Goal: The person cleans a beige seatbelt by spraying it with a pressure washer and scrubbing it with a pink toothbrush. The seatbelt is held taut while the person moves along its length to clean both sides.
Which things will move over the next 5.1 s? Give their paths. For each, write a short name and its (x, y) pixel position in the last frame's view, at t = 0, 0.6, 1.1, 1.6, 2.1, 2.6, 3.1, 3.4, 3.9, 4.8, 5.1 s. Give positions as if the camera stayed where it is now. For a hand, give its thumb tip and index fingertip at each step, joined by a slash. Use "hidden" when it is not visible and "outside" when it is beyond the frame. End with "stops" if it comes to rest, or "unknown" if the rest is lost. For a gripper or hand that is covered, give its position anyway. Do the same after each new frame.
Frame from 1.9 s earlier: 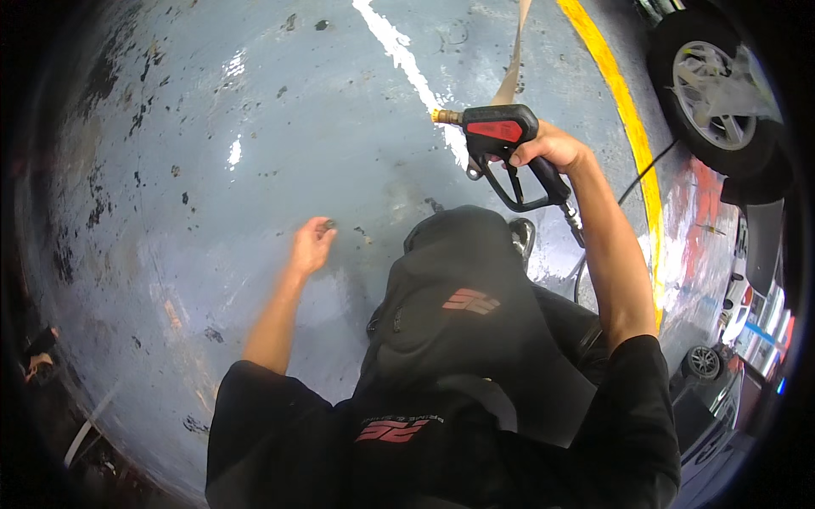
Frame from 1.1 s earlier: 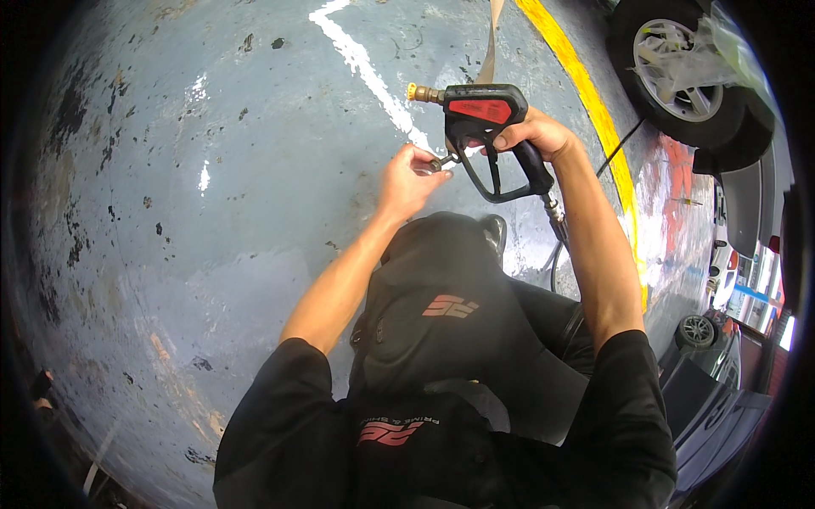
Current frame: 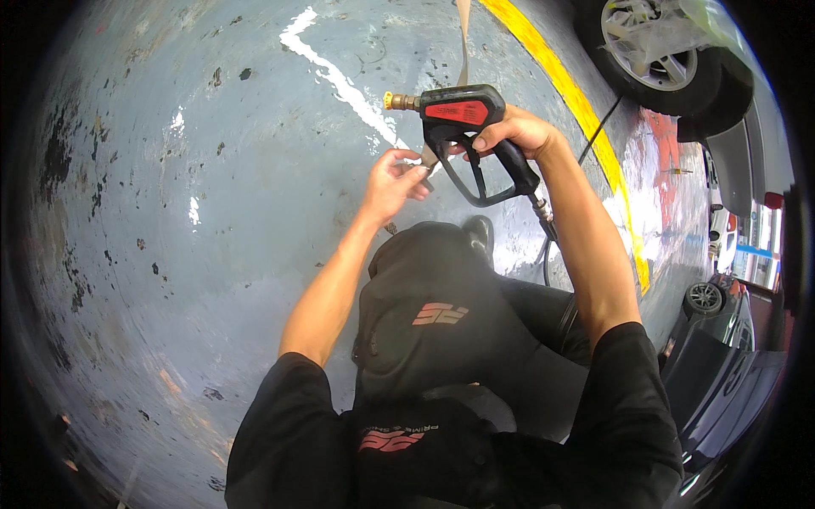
black and red pressure washer gun: (463, 117) (489, 126) (472, 126) (415, 121) (410, 138) (429, 149) (440, 131) (493, 103) (482, 173) hidden hidden
beige seatbelt: (463, 57) (392, 61) (439, 53) (425, 37) (442, 21) (442, 41) (393, 83) (342, 65) outside hidden hidden
left hand: (425, 170)/(415, 155) (358, 121)/(377, 132) (400, 193)/(403, 184) (375, 224)/(390, 217) (354, 223)/(365, 210) (376, 222)/(369, 211) (360, 244)/(340, 239) (309, 242)/(290, 240) (335, 414)/(311, 409) (381, 455)/(393, 441) (529, 387)/(506, 399)
right hand: (482, 147)/(450, 124) (504, 155)/(475, 127) (486, 156)/(468, 139) (432, 147)/(414, 128) (431, 170)/(412, 147) (452, 187)/(422, 148) (460, 164)/(446, 136) (510, 148)/(484, 105) (580, 330)/(484, 211) unknown

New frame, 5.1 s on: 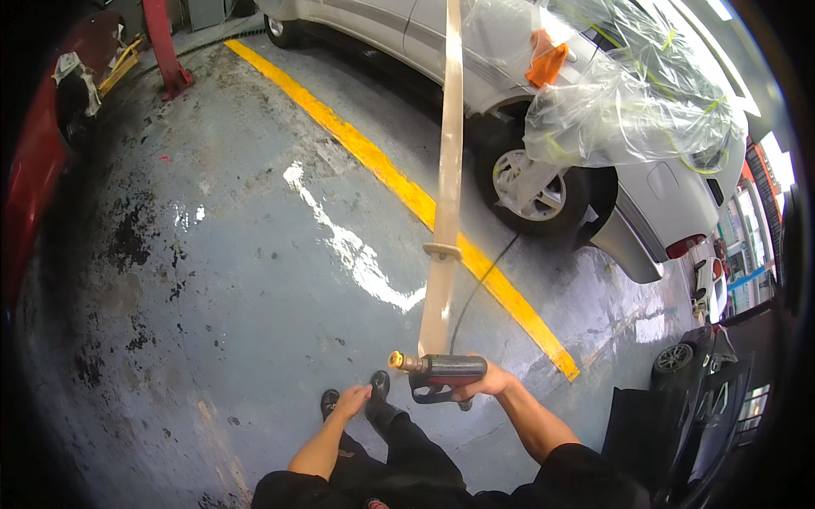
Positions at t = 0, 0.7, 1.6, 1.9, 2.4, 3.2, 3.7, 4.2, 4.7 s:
black and red pressure washer gun: (451, 370) (448, 364) (508, 269) (442, 291) (425, 165) (384, 136) (415, 92) (453, 55) (452, 148)
beige seatbelt: (450, 191) (447, 195) (351, 138) (335, 152) (323, 157) (319, 148) (326, 135) (330, 131) (309, 154)
left hand: (370, 386)/(369, 398) (446, 238)/(444, 241) (324, 228)/(321, 226) (313, 229)/(311, 230) (307, 225)/(306, 226) (293, 224)/(295, 225) (297, 226)/(298, 227) (287, 227)/(288, 219) (275, 213)/(287, 216)
right hand: (457, 399)/(441, 380) (457, 387)/(437, 361) (510, 294)/(511, 260) (470, 315)/(457, 281) (449, 191)/(439, 174) (411, 154)/(406, 149) (441, 112)/(436, 107) (470, 72)/(469, 65) (463, 171)/(466, 161)

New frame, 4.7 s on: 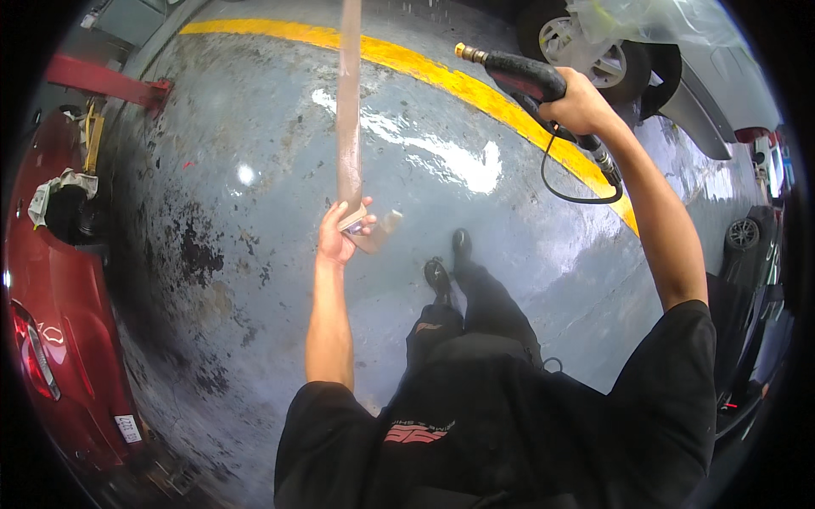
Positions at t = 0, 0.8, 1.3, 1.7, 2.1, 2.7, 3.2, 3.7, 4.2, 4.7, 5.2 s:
black and red pressure washer gun: (525, 79) (536, 161) (506, 227) (473, 181) (462, 110) (451, 41) (428, 61) outside (391, 97) (378, 104) (377, 108)
beige seatbelt: (348, 121) (363, 107) (365, 119) (366, 132) (359, 117) (350, 98) (347, 112) (347, 94) (363, 50) (366, 42) outside
left hand: (343, 202)/(356, 195) (355, 185)/(371, 189) (360, 181)/(373, 183) (362, 180)/(374, 181) (358, 179)/(371, 180) (352, 182)/(365, 183) (349, 185)/(360, 187) (349, 186)/(365, 189) (362, 205)/(375, 213) (374, 191)/(379, 187) (353, 16)/(364, 22)
right hand: (546, 110)/(545, 92) (568, 184)/(549, 144) (550, 242)/(529, 218) (519, 199)/(506, 184) (511, 129)/(497, 117) (493, 63)/(485, 50) (473, 76)/(464, 68) (448, 2)/outside (412, 117)/(396, 109) (399, 126)/(389, 119) (394, 128)/(383, 115)

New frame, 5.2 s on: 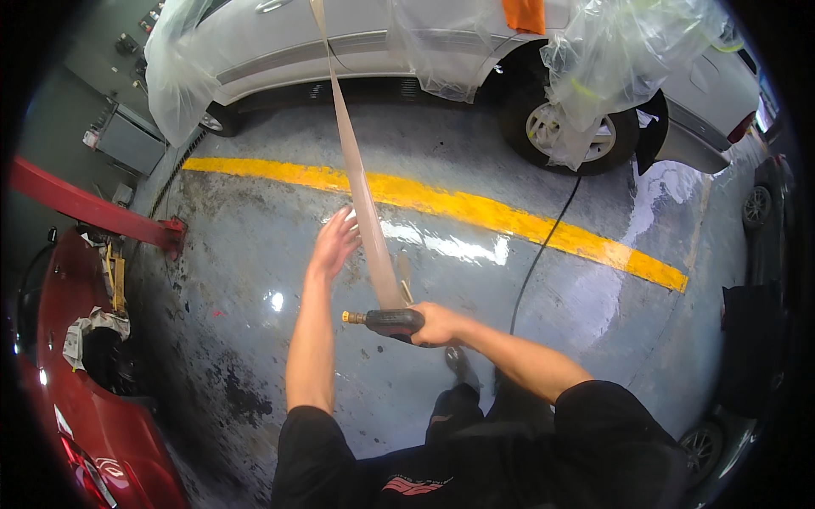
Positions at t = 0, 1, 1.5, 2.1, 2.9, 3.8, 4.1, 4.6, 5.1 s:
black and red pressure washer gun: (393, 322) (481, 181) (487, 200) (514, 222) (497, 216) (558, 167) (539, 172) (498, 203) (414, 195)
beige seatbelt: (359, 191) (306, 125) (324, 84) (312, 81) (238, 88) (333, 113) (338, 138) (339, 147) (339, 154)
left hand: (342, 213)/(355, 210) (342, 213)/(337, 212) (330, 195)/(337, 208) (346, 205)/(344, 203) (231, 211)/(235, 217) (362, 188)/(361, 197) (367, 205)/(367, 213) stops
right hand: (414, 341)/(400, 325) (496, 212)/(475, 179) (497, 226)/(483, 201) (524, 251)/(512, 224) (511, 245)/(498, 221) (570, 194)/(554, 150) (565, 195)/(539, 150) (531, 223)/(502, 183) (456, 202)/(442, 190)

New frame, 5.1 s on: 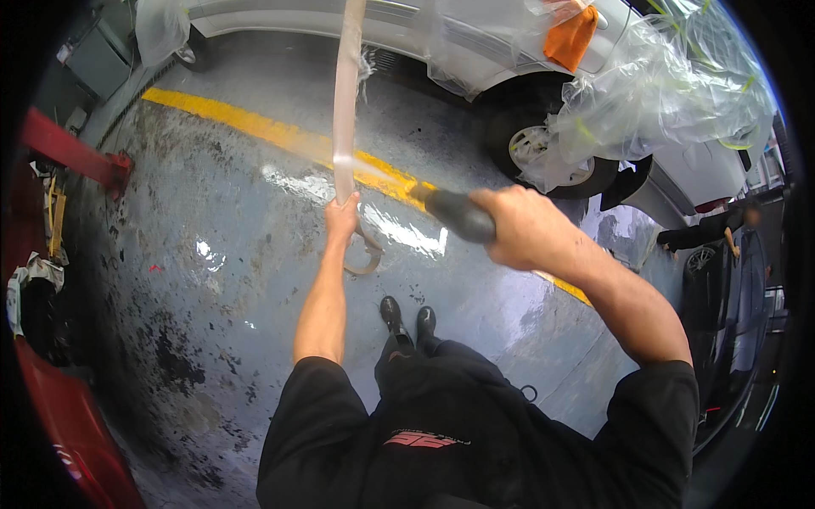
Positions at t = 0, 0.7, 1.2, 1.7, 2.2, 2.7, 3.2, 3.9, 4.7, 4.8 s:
black and red pressure washer gun: (458, 215) (435, 142) (432, 52) (408, 66) (408, 59) (417, 39) outside (405, 26) (404, 31) (396, 53)
beige seatbelt: (344, 127) (344, 121) (344, 114) (342, 114) (347, 112) (339, 105) (346, 94) (340, 97) (346, 74) (354, 67)
left hand: (357, 193)/(356, 199) (358, 192)/(357, 199) (354, 193)/(352, 203) (348, 194)/(347, 204) (349, 194)/(346, 204) (348, 193)/(347, 203) (350, 195)/(349, 207) (346, 194)/(344, 202) (345, 202)/(342, 214) (350, 201)/(346, 213)
right hand: (501, 235)/(486, 218) (483, 165)/(465, 149) (475, 74)/(469, 62) (454, 82)/(442, 73) (450, 73)/(443, 65) (456, 56)/(453, 49) outside (439, 40)/(437, 34) (428, 63)/(423, 52) (412, 80)/(409, 69)

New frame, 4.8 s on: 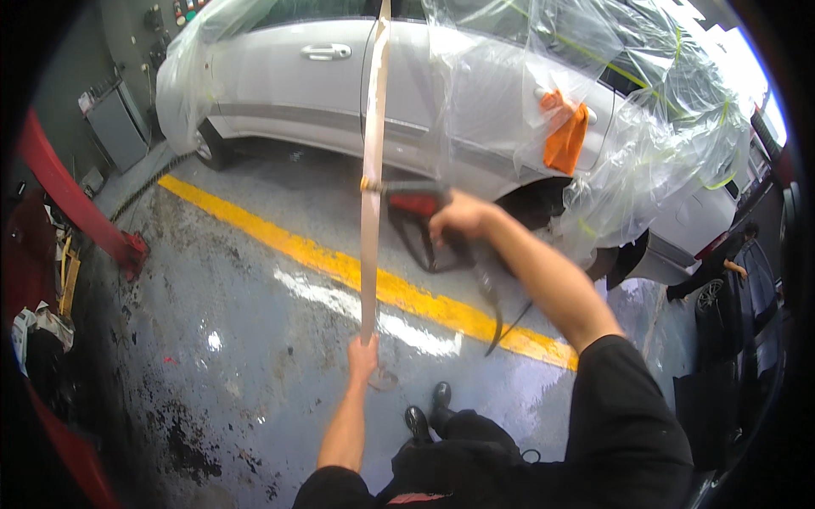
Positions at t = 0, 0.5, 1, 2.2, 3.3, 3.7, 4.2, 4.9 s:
black and red pressure washer gun: (416, 202) (383, 203) (407, 211) (493, 114) (425, 60) (417, 29) (419, 21) (429, 44)
beige seatbelt: (371, 204) (371, 154) (386, 115) (382, 102) (384, 101) (391, 92) (390, 89) (320, 67)
left hand: (376, 334)/(372, 345) (389, 348)/(381, 358) (345, 268)/(341, 268) (387, 108)/(386, 121) (391, 118)/(388, 126) (399, 120)/(395, 129) (397, 122)/(393, 129) (299, 90)/(308, 101)
right hand: (433, 231)/(428, 217) (394, 224)/(380, 212) (422, 233)/(400, 218) (503, 134)/(495, 99) (445, 74)/(444, 72) (430, 42)/(433, 38) (426, 32)/(430, 29) (434, 60)/(434, 56)

